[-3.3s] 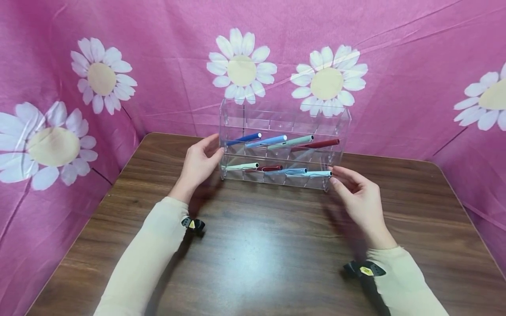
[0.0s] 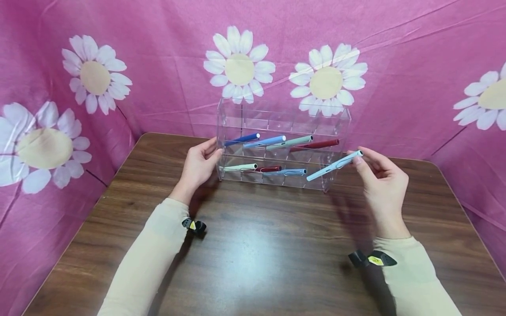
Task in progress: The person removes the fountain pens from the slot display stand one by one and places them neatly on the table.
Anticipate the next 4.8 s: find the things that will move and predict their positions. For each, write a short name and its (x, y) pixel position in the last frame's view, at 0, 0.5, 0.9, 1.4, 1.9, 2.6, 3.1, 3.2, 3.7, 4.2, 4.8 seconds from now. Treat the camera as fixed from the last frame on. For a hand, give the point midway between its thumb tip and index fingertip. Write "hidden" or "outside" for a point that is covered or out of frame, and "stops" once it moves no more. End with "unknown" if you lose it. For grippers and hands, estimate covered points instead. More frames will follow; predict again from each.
pale aqua fountain pen: (334, 166) (343, 178) (345, 187) (347, 198) (342, 204) (339, 208) (336, 209) stops
right hand: (364, 151) (367, 155) (364, 161) (359, 171) (353, 177) (346, 184) (342, 186) (342, 187) (343, 188) (344, 186) (353, 177)

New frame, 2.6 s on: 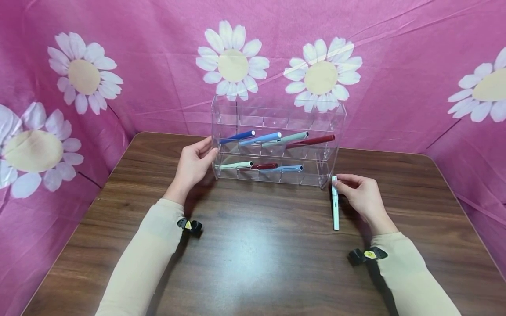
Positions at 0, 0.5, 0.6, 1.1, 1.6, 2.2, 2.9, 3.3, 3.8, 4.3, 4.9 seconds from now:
right hand: (342, 180) (339, 182) (339, 182) (340, 183) (340, 182) (349, 173) (354, 160) (354, 151) (354, 146) (352, 144) (347, 139)

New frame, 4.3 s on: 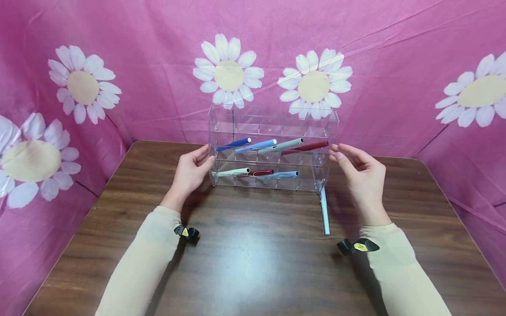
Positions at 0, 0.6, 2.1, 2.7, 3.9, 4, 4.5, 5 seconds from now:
dark red fountain pen: (305, 147) (305, 147) (309, 145) (321, 142) (345, 161) (345, 165) (343, 181) (338, 195)
right hand: (345, 149) (339, 144) (337, 139) (352, 133) (377, 138) (375, 141) (366, 156) (354, 169)

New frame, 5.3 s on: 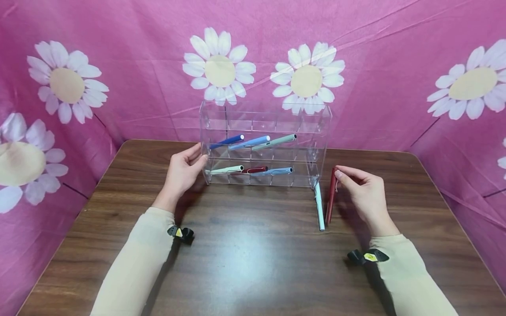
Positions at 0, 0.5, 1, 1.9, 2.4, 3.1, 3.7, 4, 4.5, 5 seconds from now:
dark red fountain pen: (331, 196) (329, 201) (326, 205) (323, 206) (323, 207) stops
right hand: (343, 170) (338, 176) (336, 181) (333, 183) (333, 183) (341, 177) (339, 173) (335, 172) (326, 169) (310, 172)

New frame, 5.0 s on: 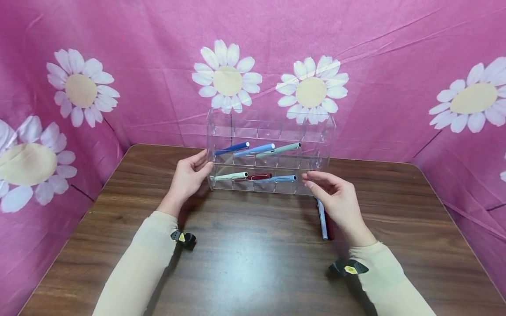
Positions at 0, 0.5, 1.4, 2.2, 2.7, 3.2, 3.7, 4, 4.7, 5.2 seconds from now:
steel blue fountain pen: (279, 179) (279, 179) (280, 179) (287, 177) (293, 174) (300, 176) (310, 181) (319, 182) (333, 189) (343, 196)
right hand: (314, 180) (302, 181) (298, 179) (310, 174) (321, 170) (330, 167) (338, 165) (343, 164) (356, 165) (361, 167)

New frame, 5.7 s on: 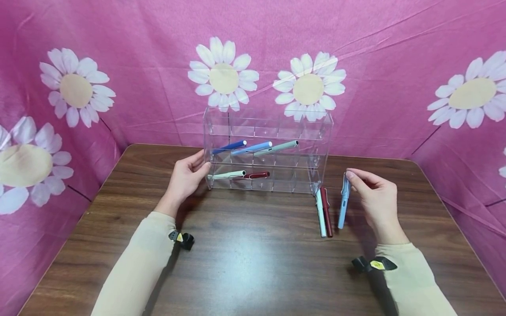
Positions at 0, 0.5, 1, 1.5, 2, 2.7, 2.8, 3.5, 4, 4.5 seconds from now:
steel blue fountain pen: (344, 200) (341, 205) (339, 206) (338, 209) (337, 211) (334, 212) stops
right hand: (356, 171) (349, 176) (346, 179) (343, 182) (339, 186) (337, 189) (337, 188) (339, 190) (346, 185) (345, 181)

